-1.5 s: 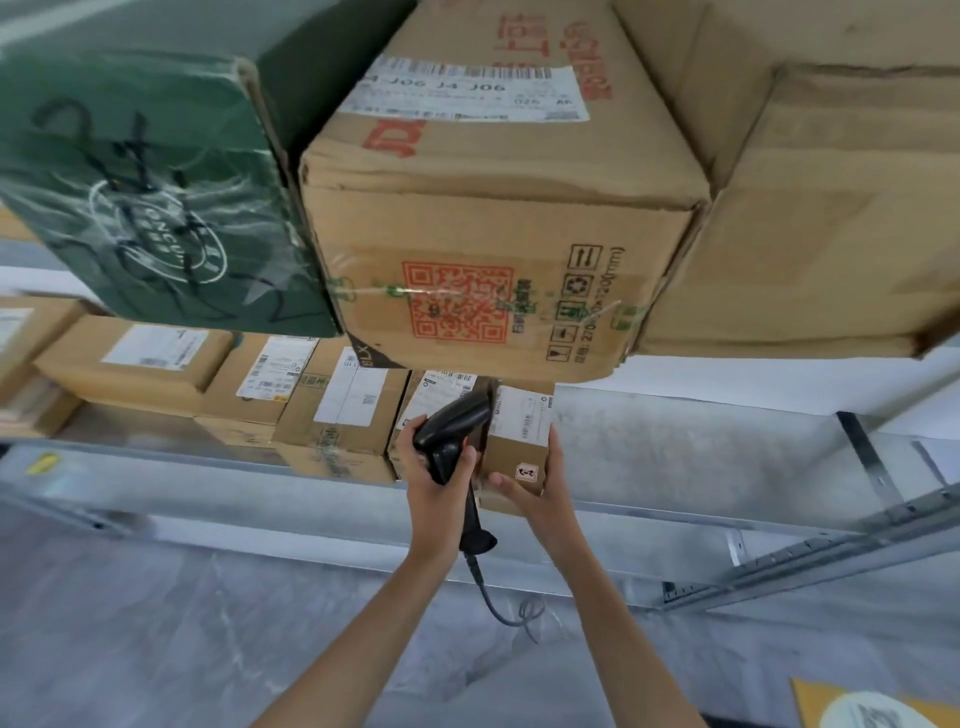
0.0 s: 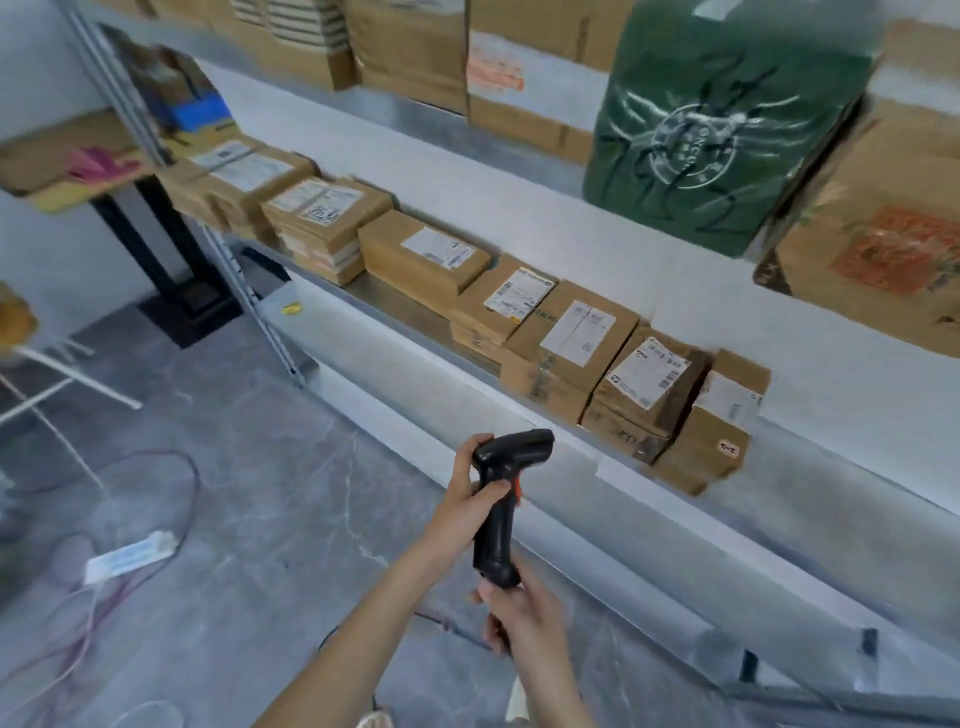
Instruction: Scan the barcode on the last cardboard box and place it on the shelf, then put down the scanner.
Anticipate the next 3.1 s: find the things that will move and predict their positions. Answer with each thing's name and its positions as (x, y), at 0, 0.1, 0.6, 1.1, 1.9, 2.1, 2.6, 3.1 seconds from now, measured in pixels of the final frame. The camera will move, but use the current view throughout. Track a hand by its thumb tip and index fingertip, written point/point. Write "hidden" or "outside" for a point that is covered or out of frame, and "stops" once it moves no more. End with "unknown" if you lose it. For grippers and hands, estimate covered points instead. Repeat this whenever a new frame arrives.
black handheld barcode scanner: (499, 495) (448, 509) (239, 489) (241, 387) (233, 351) (241, 385) (358, 364) (402, 364)
left hand: (500, 488)/(496, 441) (446, 501)/(442, 453) (232, 485)/(226, 436) (239, 380)/(227, 360) (223, 360)/(239, 336) (227, 383)/(250, 359) (349, 369)/(365, 346) (392, 369)/(403, 348)
right hand: (480, 593)/(482, 558) (423, 608)/(428, 576) (228, 590)/(246, 534) (224, 449)/(239, 416) (201, 387)/(216, 373) (200, 422)/(229, 411) (332, 386)/(350, 378) (382, 388)/(399, 378)

